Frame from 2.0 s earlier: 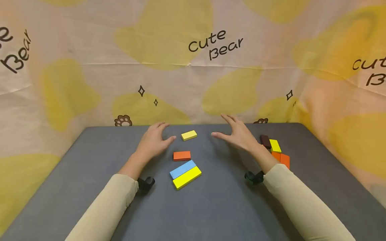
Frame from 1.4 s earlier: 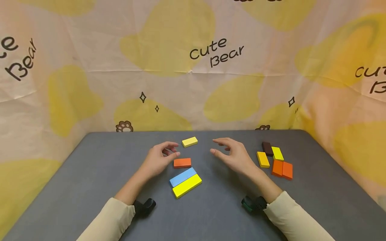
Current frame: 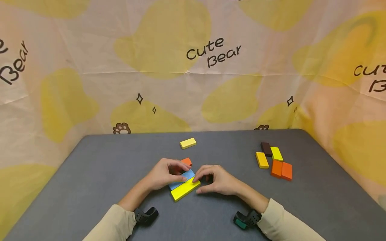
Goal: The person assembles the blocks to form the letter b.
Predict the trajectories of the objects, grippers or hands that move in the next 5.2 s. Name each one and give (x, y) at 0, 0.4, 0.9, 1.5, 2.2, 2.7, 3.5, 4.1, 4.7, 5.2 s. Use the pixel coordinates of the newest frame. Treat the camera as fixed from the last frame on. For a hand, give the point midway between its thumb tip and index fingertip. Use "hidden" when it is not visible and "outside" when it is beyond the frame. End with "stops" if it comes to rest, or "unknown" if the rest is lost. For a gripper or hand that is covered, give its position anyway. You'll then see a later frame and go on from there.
long bright yellow block: (185, 189) (186, 189) (185, 189) (185, 189) (186, 188) (187, 187) (188, 187) (189, 185) stops
long light blue block: (183, 179) (182, 178) (181, 182) (182, 181) (177, 174) (176, 172) (177, 172) (177, 169) stops
left hand: (186, 177) (189, 180) (190, 177) (189, 173) (182, 166) (179, 172) (178, 171) (179, 168) stops

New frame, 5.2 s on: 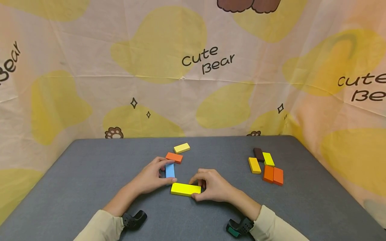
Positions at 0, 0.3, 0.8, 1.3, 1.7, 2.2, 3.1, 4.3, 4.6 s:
long bright yellow block: (186, 189) (187, 189) (187, 189) (188, 188) (189, 187) (189, 186) stops
right hand: (188, 192) (188, 191) (188, 191) (189, 191) (189, 190) (189, 190) (190, 187) (187, 188) (184, 185)

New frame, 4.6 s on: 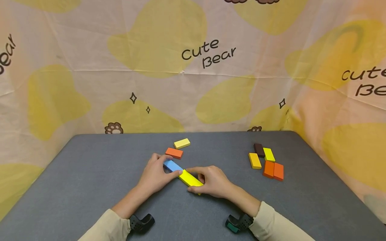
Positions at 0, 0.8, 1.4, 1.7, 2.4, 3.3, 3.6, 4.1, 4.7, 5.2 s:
long bright yellow block: (191, 180) (192, 185) stops
long light blue block: (173, 167) (176, 165) (180, 165) (183, 166) (189, 161) stops
short orange block: (174, 153) (174, 153) (174, 153) (174, 153) (174, 153) (181, 145) (184, 142) (188, 143) stops
short pale yellow block: (182, 143) (182, 143) (182, 143) (182, 143) (182, 143) (184, 140) (187, 137) (189, 135) stops
left hand: (174, 165) (178, 165) (182, 166) (185, 166) (187, 161) (180, 142) (183, 140) (186, 143) stops
right hand: (184, 181) (184, 178) (182, 178) (182, 178) (185, 174) stops

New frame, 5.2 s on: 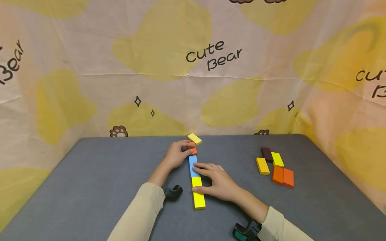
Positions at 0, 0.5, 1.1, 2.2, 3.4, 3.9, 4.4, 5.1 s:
left hand: (192, 148) (192, 149) (193, 150) (188, 140) (192, 137) stops
right hand: (190, 178) (190, 178) (190, 178) (190, 178) (191, 163) stops

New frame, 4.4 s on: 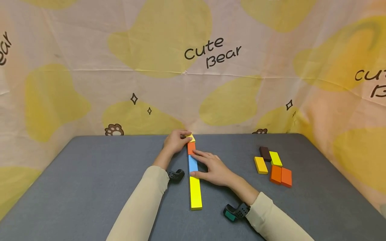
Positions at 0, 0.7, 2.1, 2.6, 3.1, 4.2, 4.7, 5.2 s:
left hand: (189, 135) (189, 136) (185, 151) (189, 186) (192, 191) stops
right hand: (189, 164) (189, 164) (195, 166) (198, 191) (196, 192) (198, 185) (225, 162) (247, 153)

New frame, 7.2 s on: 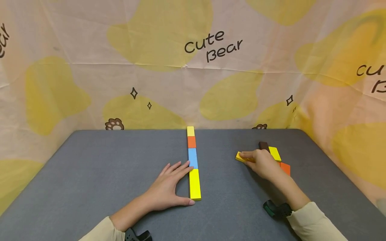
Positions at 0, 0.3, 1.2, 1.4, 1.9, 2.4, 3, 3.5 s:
short golden yellow block: (242, 158) (234, 157) (211, 157) (209, 157) (203, 157) stops
right hand: (240, 159) (232, 158) (209, 158) (206, 158) (201, 159) (200, 159) (203, 154) (230, 141)

